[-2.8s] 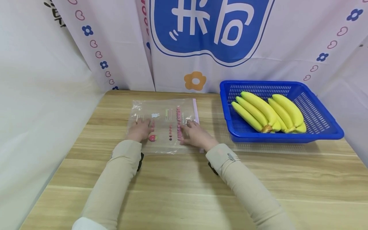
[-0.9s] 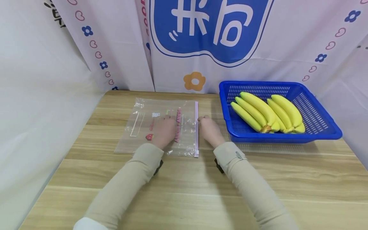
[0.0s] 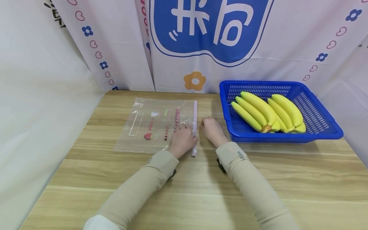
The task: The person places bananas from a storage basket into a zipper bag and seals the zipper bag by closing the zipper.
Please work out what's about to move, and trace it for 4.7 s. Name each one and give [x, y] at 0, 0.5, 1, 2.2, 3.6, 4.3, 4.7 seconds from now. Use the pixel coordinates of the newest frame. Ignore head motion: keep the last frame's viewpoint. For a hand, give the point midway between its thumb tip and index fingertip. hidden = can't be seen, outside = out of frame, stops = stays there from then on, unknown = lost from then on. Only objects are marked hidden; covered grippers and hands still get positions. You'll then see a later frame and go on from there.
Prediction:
clear zipper bag with pink zipper: [159, 125] [158, 125] [160, 123] [177, 106] [183, 99] [187, 91] [186, 96]
left hand: [188, 133] [186, 134] [186, 130] [174, 97] [159, 89] [164, 81] [161, 79]
right hand: [197, 126] [193, 125] [188, 122] [192, 101] [202, 91] [201, 78] [205, 82]

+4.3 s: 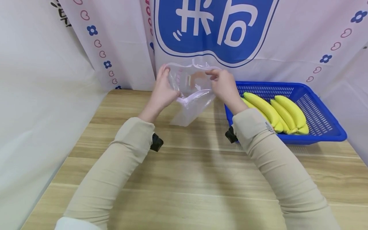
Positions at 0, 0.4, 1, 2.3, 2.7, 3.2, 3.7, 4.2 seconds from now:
clear zipper bag with pink zipper: [190, 91] [189, 96] [190, 97] [192, 103] [191, 102] [188, 101] stops
left hand: [168, 81] [164, 79] [163, 81] [165, 78] [162, 81] [158, 83] stops
right hand: [205, 78] [209, 83] [208, 81] [201, 78] [213, 72] [254, 76] [288, 98] [290, 109]

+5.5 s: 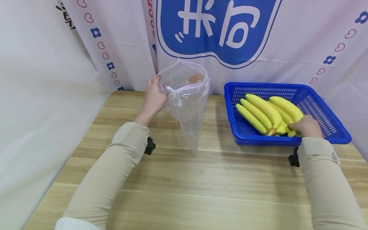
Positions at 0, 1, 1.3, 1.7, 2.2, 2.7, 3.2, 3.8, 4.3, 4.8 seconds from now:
clear zipper bag with pink zipper: [187, 103] [188, 103] [189, 102] [190, 102] [190, 102] [190, 102] [191, 103] [194, 103] [196, 105] [197, 106]
yellow banana bunch: [287, 115] [289, 115] [291, 112] [297, 101] [291, 82] [270, 63] [236, 54] [215, 64] [211, 71] [205, 74]
left hand: [157, 86] [158, 87] [158, 87] [160, 86] [161, 85] [160, 86] [160, 86] [164, 86] [166, 86] [168, 86]
right hand: [293, 123] [295, 117] [301, 113] [307, 106] [299, 88] [277, 69] [247, 59] [226, 61] [220, 66] [213, 68]

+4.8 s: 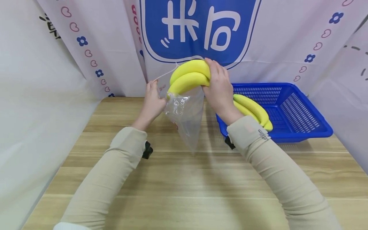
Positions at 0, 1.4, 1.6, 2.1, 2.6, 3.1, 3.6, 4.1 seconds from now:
yellow banana bunch: [190, 77] [188, 116] stops
yellow banana bunch with green tips: [252, 112] [252, 112] [252, 112] [252, 112] [245, 114] [243, 114] [243, 113] [246, 100]
right hand: [198, 71] [218, 79] [231, 83] [251, 100] [253, 110] [254, 112] [257, 116] [262, 101]

